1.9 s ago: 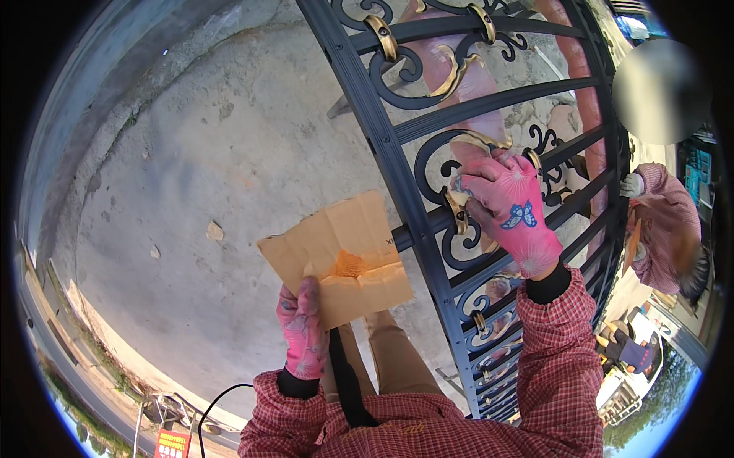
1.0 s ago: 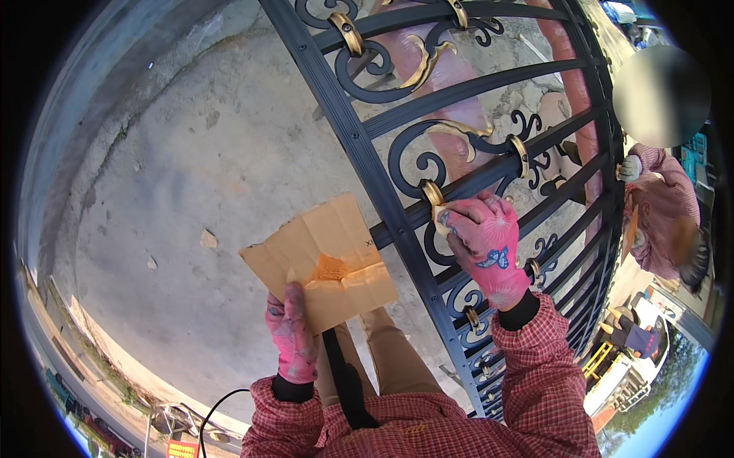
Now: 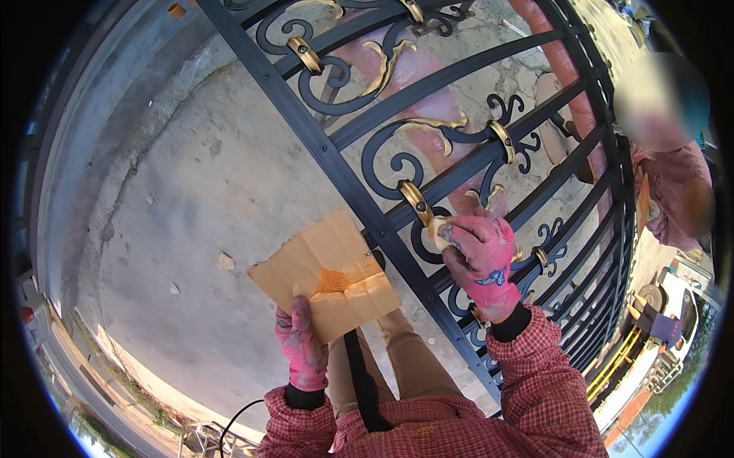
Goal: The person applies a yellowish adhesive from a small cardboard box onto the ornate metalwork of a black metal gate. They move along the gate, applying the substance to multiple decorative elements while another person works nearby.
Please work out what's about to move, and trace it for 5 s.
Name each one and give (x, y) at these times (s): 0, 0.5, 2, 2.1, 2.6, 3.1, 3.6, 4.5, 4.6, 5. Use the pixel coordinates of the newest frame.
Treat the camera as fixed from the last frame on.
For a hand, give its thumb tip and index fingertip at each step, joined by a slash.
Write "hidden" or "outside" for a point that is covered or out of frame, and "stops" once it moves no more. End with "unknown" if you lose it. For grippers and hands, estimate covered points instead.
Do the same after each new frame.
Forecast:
paint-stained cardboard piece: (327, 276) (330, 293) (384, 368) (373, 375) (375, 373) (370, 380) (380, 378) (408, 375) (409, 372) (420, 371)
small pale sponge applicator: (440, 232) (482, 258) (552, 252) (537, 238) (531, 243) (538, 255) (541, 263) (540, 271) (541, 269) (534, 276)
left hand: (295, 303)/(293, 284) (297, 323)/(291, 297) (357, 410)/(342, 374) (350, 416)/(336, 382) (353, 417)/(341, 385) (351, 422)/(339, 390) (360, 421)/(348, 390) (393, 415)/(379, 385) (393, 414)/(378, 385) (405, 412)/(389, 381)
right hand: (446, 250)/(443, 232) (484, 270)/(494, 247) (558, 258)/(556, 243) (542, 244)/(538, 234) (539, 247)/(533, 239) (544, 253)/(539, 246) (547, 265)/(542, 256) (541, 277)/(542, 269) (542, 276)/(542, 269) (537, 282)/(539, 270)

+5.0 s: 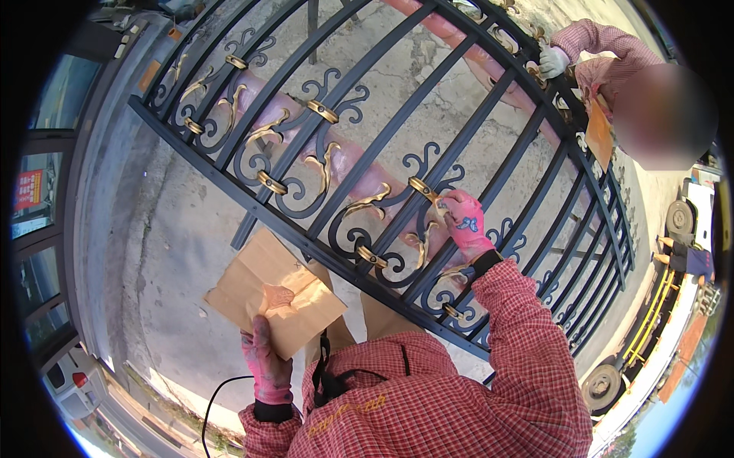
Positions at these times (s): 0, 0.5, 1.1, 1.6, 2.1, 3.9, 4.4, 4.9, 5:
paint-stained cardboard piece: (275, 293) (274, 295) (263, 311) (296, 309) (302, 317) (303, 322) (298, 325) (288, 335) (285, 336)
small pale sponge applicator: (440, 207) (434, 222) (438, 210) (339, 324) (391, 307) (437, 232) (388, 253) (368, 238) (366, 235)
left hand: (257, 320)/(257, 302) (256, 321)/(257, 303) (246, 334)/(247, 316) (277, 329)/(281, 310) (279, 337)/(282, 320) (287, 345)/(287, 330) (284, 349)/(283, 334) (276, 360)/(278, 346) (275, 360)/(277, 346)
right hand: (448, 213)/(443, 201) (445, 224)/(441, 216) (445, 215)/(442, 206) (353, 336)/(341, 320) (397, 318)/(397, 305) (439, 256)/(434, 245) (400, 258)/(388, 248) (374, 239)/(366, 236) (372, 237)/(364, 234)

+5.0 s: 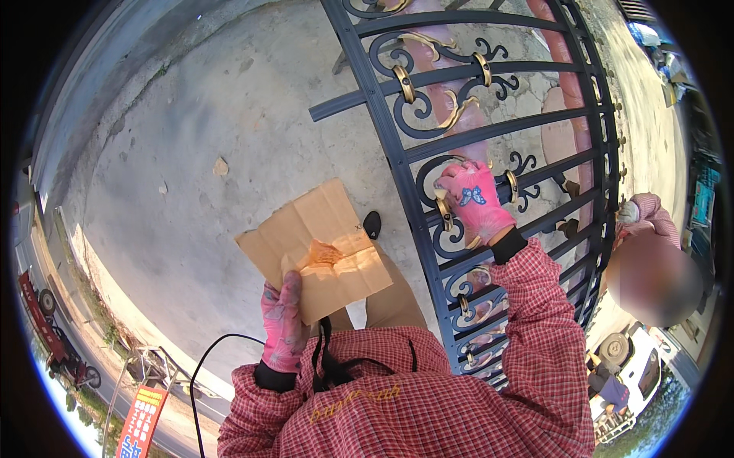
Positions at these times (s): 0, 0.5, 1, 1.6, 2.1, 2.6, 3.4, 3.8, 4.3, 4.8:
paint-stained cardboard piece: (317, 250) (318, 253) (328, 253) (341, 255) (358, 252) (387, 235) (354, 176) stops
small pale sponge applicator: (443, 192) (452, 222) (451, 228) (452, 236) (452, 233) (479, 232) (472, 169) (476, 163) (453, 175) (465, 184)
left hand: (291, 275)/(291, 259) (294, 277)/(295, 262) (303, 277)/(304, 262) (314, 276)/(312, 262) (333, 273)/(331, 255) (359, 252)/(361, 238) (324, 186)/(328, 179) (321, 182)/(325, 176) (318, 185)/(323, 180) (318, 185)/(320, 180)
right hand: (447, 198)/(441, 190) (462, 222)/(454, 211) (454, 235)/(450, 226) (455, 243)/(455, 231) (453, 240)/(455, 227) (477, 248)/(486, 227) (471, 182)/(478, 170) (473, 173)/(480, 159) (455, 186)/(464, 173) (471, 194)/(473, 181)

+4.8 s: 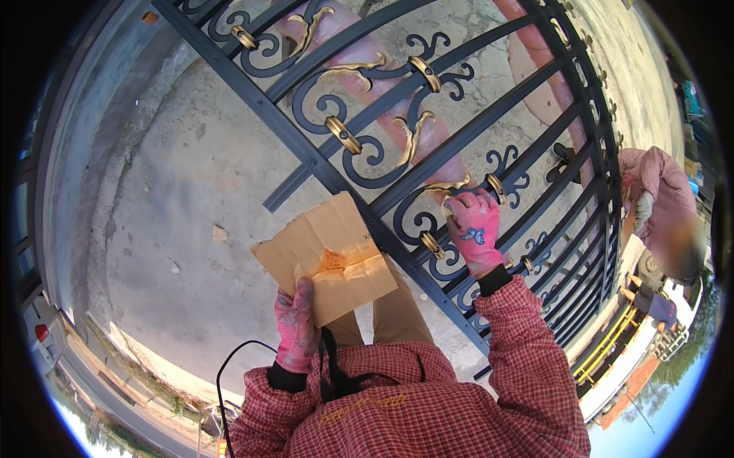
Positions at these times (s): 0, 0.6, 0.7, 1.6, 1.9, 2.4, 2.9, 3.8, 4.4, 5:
paint-stained cardboard piece: (328, 258) (327, 255) (328, 254) (346, 272) (390, 289) (433, 333) (293, 365) (401, 332) stops
small pale sponge applicator: (447, 206) (464, 181) (457, 181) (485, 170) (519, 234) (481, 349) (504, 364) (515, 257) (515, 257) (507, 262)
left hand: (301, 285)/(303, 268) (302, 282)/(303, 264) (303, 280)/(304, 263) (324, 299)/(320, 278) (369, 313)/(368, 295) (409, 348)/(412, 330) (281, 385)/(277, 362) (387, 357)/(377, 336) stops
right hand: (456, 213)/(455, 200) (463, 196)/(464, 180) (461, 191)/(461, 176) (484, 180)/(486, 163) (518, 248)/(529, 228) (477, 357)/(484, 346) (506, 370)/(517, 364) (514, 263)/(518, 251) (514, 265)/(517, 254) (501, 271)/(506, 260)

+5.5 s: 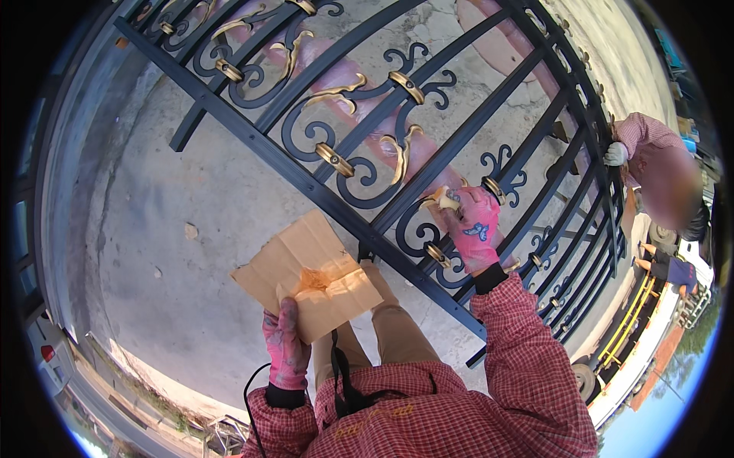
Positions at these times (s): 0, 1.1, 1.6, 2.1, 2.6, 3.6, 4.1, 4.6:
paint-stained cardboard piece: (307, 275) (325, 270) (328, 267) (346, 257) (364, 253) (390, 242) (393, 238) (368, 240)
small pale sponge applicator: (445, 200) (491, 182) (501, 196) (507, 194) (499, 200) (505, 213) (494, 227) (499, 222)
left hand: (286, 303)/(283, 284) (302, 295)/(299, 278) (310, 294)/(304, 275) (326, 283)/(319, 265) (344, 275)/(336, 259) (375, 258)/(363, 242) (374, 252)/(365, 236) (344, 250)/(341, 233)
right hand: (441, 215)/(447, 199) (501, 186)/(493, 177) (508, 199)/(499, 190) (516, 199)/(508, 189) (506, 216)/(502, 206) (503, 221)/(506, 212) (497, 238)/(501, 224) (499, 232)/(499, 219)

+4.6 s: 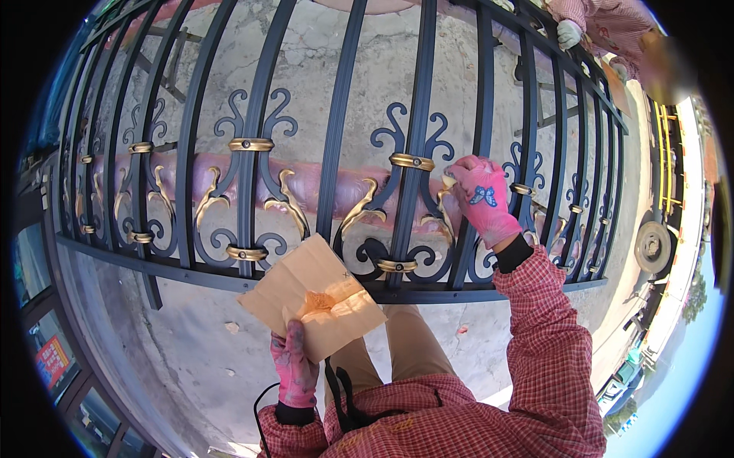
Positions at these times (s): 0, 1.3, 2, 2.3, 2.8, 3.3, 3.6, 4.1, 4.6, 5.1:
paint-stained cardboard piece: (313, 298) (331, 297) (336, 295) (334, 295) (335, 296) (326, 297) (316, 304) (315, 324) (309, 338) (349, 353)
small pale sponge applicator: (450, 180) (444, 232) (448, 226) (455, 232) (451, 204) (459, 218) (452, 238) (399, 267) (399, 267) (385, 252)
left hand: (292, 323)/(289, 305) (309, 323)/(304, 304) (315, 321)/(311, 304) (315, 323)/(310, 306) (317, 322)/(311, 305) (310, 325)/(304, 306) (304, 334)/(297, 316) (302, 352)/(298, 336) (304, 366)/(299, 350) (349, 380)/(339, 366)
right hand: (456, 190)/(447, 178) (441, 248)/(447, 230) (450, 240)/(451, 226) (455, 246)/(455, 229) (457, 215)/(459, 200) (463, 231)/(462, 215) (461, 247)/(458, 233) (416, 266)/(399, 264) (412, 264)/(396, 263) (400, 247)/(382, 249)

